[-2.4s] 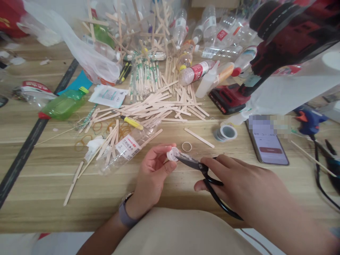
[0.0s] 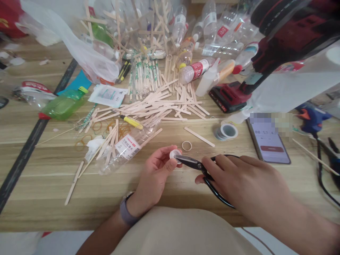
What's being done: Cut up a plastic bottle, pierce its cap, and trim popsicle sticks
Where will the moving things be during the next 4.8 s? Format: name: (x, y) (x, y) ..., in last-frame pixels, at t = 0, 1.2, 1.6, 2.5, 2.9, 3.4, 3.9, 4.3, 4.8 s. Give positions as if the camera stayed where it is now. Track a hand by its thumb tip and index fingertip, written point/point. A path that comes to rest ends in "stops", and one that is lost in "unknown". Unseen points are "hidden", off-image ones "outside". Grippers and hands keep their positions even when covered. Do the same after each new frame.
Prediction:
white bottle cap: (175, 157) (176, 157) (176, 159) (175, 160) (176, 160) (176, 161) (175, 162) stops
left hand: (178, 158)/(176, 149) (175, 154)/(180, 148) (174, 154)/(179, 150) (171, 151)/(181, 155) (173, 151)/(181, 154) (174, 152)/(181, 156) (172, 152)/(182, 159) (171, 151)/(181, 158) (173, 152)/(183, 162)
right hand: (202, 167)/(213, 171) (205, 175)/(214, 171) (206, 172)/(213, 171) (207, 178)/(212, 169) (205, 178)/(212, 174) (203, 176)/(211, 173) (208, 173)/(212, 176) (203, 184)/(210, 169) (204, 177)/(213, 175)

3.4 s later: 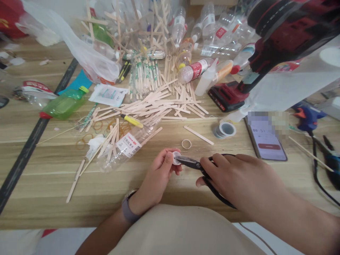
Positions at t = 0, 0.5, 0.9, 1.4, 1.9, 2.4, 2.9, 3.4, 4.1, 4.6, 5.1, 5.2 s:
black scissors: (202, 168) (201, 168) (205, 167) (202, 170) (201, 170) (201, 167) (200, 170) (200, 171) (209, 165) (211, 171) stops
left hand: (174, 149)/(180, 153) (172, 149)/(182, 156) (171, 149)/(181, 155) (173, 149)/(182, 159) (171, 155)/(178, 160) (168, 149)/(176, 160) (170, 150)/(177, 162) (171, 150)/(178, 163) (173, 149)/(177, 151) (179, 155)/(184, 148) stops
right hand: (203, 173)/(211, 170) (207, 170)/(212, 172) (202, 180)/(209, 166) (204, 174)/(212, 172) (202, 169)/(210, 172) (205, 168)/(209, 166) (204, 169)/(209, 170) (206, 170)/(209, 171) (199, 176)/(211, 162) (205, 178)/(215, 167) (211, 178)/(218, 168) (210, 177)/(217, 168)

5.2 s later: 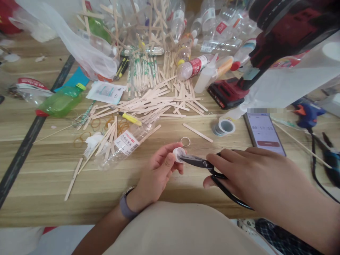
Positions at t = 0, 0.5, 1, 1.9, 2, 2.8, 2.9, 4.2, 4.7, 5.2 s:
left hand: (175, 152)/(182, 146) (176, 155)/(183, 148) (175, 153)/(177, 148) (176, 153)/(182, 147) (176, 153)/(182, 147) (179, 157)/(178, 148) stops
right hand: (209, 175)/(216, 165) (202, 179)/(211, 172) (202, 182)/(212, 161) (210, 171)/(216, 169) (209, 172)/(217, 171) (209, 178)/(217, 165) (210, 178)/(217, 165) (216, 174)/(213, 168) (209, 178)/(214, 172) (212, 182)/(217, 166)

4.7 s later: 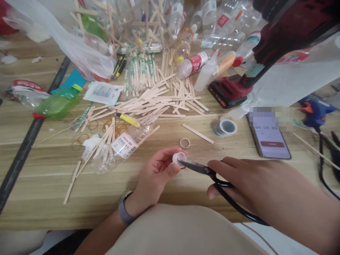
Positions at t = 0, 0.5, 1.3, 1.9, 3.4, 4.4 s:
left hand: (179, 165)/(181, 152) (179, 162)/(178, 153) (180, 163)/(181, 151) (180, 165)/(178, 151) (182, 168)/(176, 150) (183, 171)/(178, 153)
right hand: (209, 182)/(214, 176) (212, 186)/(218, 169) (209, 184)/(215, 173) (206, 191)/(214, 171) (209, 193)/(213, 174) (203, 190)/(211, 182)

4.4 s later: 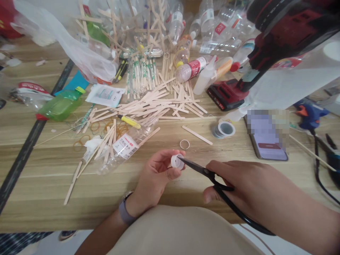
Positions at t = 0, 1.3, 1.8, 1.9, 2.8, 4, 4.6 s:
black scissors: (212, 176) (213, 176) (213, 175) (213, 175) (213, 173) (217, 180) (208, 185)
left hand: (183, 171)/(178, 154) (184, 172)/(180, 154) (181, 169)/(180, 153) (181, 170)/(181, 154) (178, 166)/(179, 152) (177, 163)/(171, 147) (173, 166)/(177, 150)
right hand: (202, 190)/(210, 183) (211, 187)/(215, 176) (211, 182)/(216, 176) (211, 181)/(217, 178) (207, 189)/(215, 172) (203, 191)/(212, 185) (194, 195)/(209, 194)

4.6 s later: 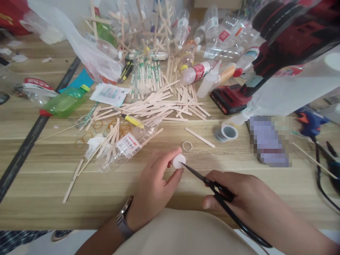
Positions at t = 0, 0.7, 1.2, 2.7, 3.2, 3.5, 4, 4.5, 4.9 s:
black scissors: (214, 187) (213, 179) (207, 164) (199, 152) stops
white bottle cap: (179, 161) (175, 160) (177, 166) (180, 169) (178, 169) (179, 168) (175, 161) (178, 161) (179, 164)
left hand: (176, 167)/(182, 150) (173, 162)/(183, 157) (176, 165)/(184, 163) (173, 173)/(185, 170) (172, 174)/(185, 169) (172, 173)/(185, 166) (173, 163)/(176, 151) (179, 166)/(173, 152) (180, 164)/(179, 159)
right hand: (198, 196)/(212, 197) (201, 189)/(210, 186) (207, 171)/(203, 161) unknown

